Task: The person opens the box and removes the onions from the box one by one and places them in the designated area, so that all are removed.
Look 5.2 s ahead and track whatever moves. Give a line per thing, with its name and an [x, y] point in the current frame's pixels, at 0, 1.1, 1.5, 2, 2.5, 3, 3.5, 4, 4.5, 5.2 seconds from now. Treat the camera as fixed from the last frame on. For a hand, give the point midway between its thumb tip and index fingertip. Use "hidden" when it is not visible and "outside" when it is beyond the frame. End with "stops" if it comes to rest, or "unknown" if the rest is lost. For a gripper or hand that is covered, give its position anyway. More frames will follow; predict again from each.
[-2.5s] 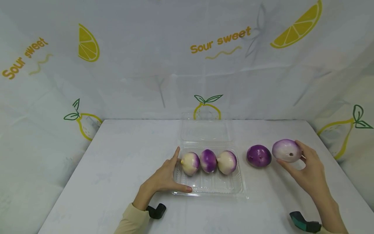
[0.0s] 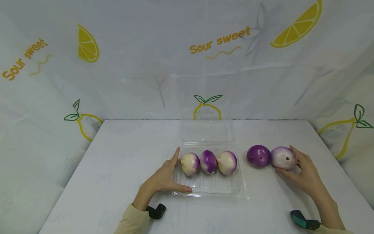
right hand: [290, 160] [284, 154] [274, 154] [255, 157] [237, 162] [231, 163] stops

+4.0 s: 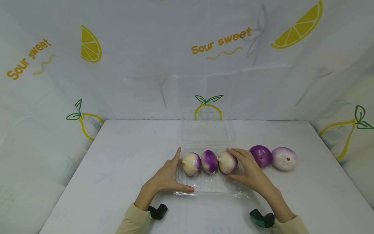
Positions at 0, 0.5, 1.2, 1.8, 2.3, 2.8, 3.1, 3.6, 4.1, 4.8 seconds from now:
magenta and cream onion: [228, 162] [228, 162] [229, 160] [232, 159] [244, 155] [266, 151] [281, 150] [300, 151] [313, 154] [317, 159]
right hand: [232, 164] [234, 164] [232, 162] [233, 161] [245, 158] [269, 152] [283, 151] [302, 151] [313, 151] [319, 159]

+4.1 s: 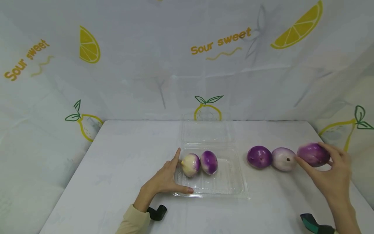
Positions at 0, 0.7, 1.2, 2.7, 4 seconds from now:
magenta and cream onion: [313, 155] [317, 160] [312, 164] [310, 162] [309, 160]
right hand: [313, 152] [319, 160] [315, 163] stops

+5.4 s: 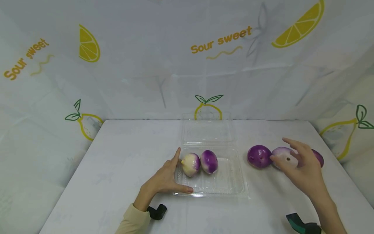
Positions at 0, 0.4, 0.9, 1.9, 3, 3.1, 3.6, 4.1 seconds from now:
deep purple and cream onion: [209, 162] [209, 162] [209, 162] [209, 162] [213, 165] [214, 166] [214, 169] [216, 170]
right hand: [283, 151] [267, 154] [242, 158] [218, 159] [213, 167] stops

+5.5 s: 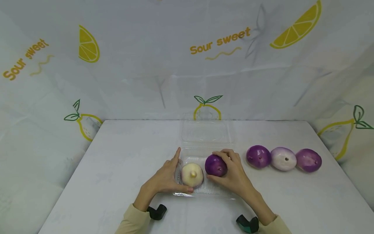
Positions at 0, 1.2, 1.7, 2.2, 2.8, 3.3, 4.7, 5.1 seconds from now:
deep purple and cream onion: [216, 166] [219, 165] [225, 164] [233, 164] [249, 163] [265, 168] [278, 176] [277, 175]
right hand: [216, 167] [218, 165] [224, 164] [233, 164] [249, 164] [265, 169] [279, 175] [279, 173]

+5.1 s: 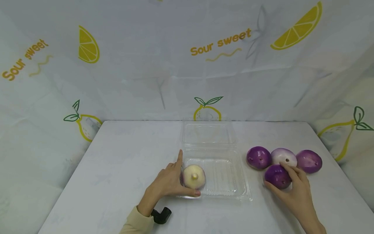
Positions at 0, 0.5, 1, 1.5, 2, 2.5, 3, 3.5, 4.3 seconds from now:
cream onion with purple base: [194, 177] [194, 177] [194, 177] [194, 177] [194, 177] [194, 177] [194, 177] [194, 177] [201, 173]
right hand: [279, 175] [279, 175] [276, 174] [261, 169] [234, 166] [209, 170] [201, 175] [201, 178] [203, 175]

